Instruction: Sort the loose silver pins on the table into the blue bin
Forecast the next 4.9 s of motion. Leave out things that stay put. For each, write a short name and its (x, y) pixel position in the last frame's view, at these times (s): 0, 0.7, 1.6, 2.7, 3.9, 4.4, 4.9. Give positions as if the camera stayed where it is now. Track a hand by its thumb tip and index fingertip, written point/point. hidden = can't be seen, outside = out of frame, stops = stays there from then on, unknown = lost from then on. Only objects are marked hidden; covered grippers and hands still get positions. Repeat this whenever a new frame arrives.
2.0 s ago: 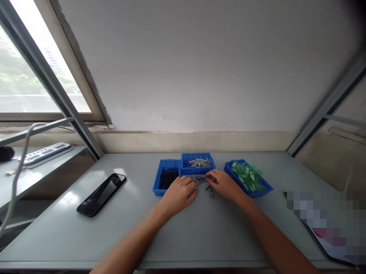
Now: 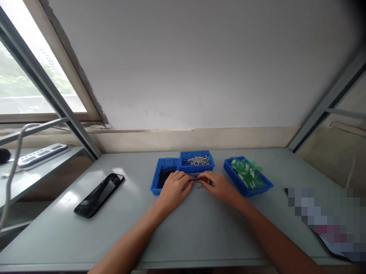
right hand: (200, 181)/(197, 181) (201, 185)/(195, 183) (200, 184)/(196, 183) (202, 183)/(198, 180) (201, 188)/(197, 186) stops

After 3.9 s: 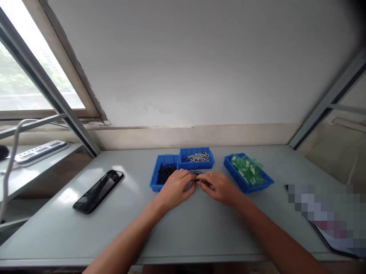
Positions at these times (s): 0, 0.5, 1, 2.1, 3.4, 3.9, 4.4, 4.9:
left hand: (194, 184)/(196, 183) (194, 183)/(195, 183) (194, 182)/(197, 181) (195, 180)/(196, 179) (191, 177)/(192, 178) (181, 170)/(180, 169) (194, 183)/(194, 183) (194, 181)/(195, 178)

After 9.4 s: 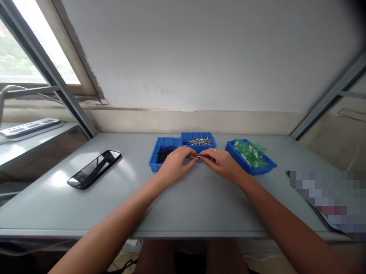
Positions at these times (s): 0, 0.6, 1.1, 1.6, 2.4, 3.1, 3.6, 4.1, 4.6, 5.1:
silver pin: (197, 157) (199, 153) (197, 154) (197, 153) (207, 137) (203, 135) hidden hidden hidden hidden
left hand: (196, 160)/(196, 158) (193, 155)/(194, 156) (193, 156)/(194, 154) (191, 154)/(191, 156) (200, 178)/(201, 177) (201, 188)/(201, 186) (201, 188)/(202, 186) (203, 173)/(205, 171) (197, 162)/(198, 159) (196, 160)/(196, 159)
right hand: (203, 159)/(198, 158) (206, 157)/(201, 153) (206, 157)/(203, 158) (206, 159)/(201, 158) (212, 148)/(207, 141) (210, 148)/(204, 138) (211, 151)/(206, 148) (210, 157)/(209, 160) (203, 160)/(198, 160) (202, 158)/(199, 157)

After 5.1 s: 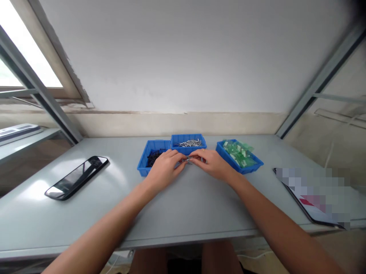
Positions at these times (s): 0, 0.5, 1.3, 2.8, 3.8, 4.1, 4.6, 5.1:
right hand: (192, 161)/(188, 160) (191, 165)/(188, 166) (193, 162)/(189, 161) (194, 159)/(192, 159) (191, 164)/(189, 165) (194, 163)/(192, 164) (193, 161)/(191, 161) (191, 164)/(190, 167)

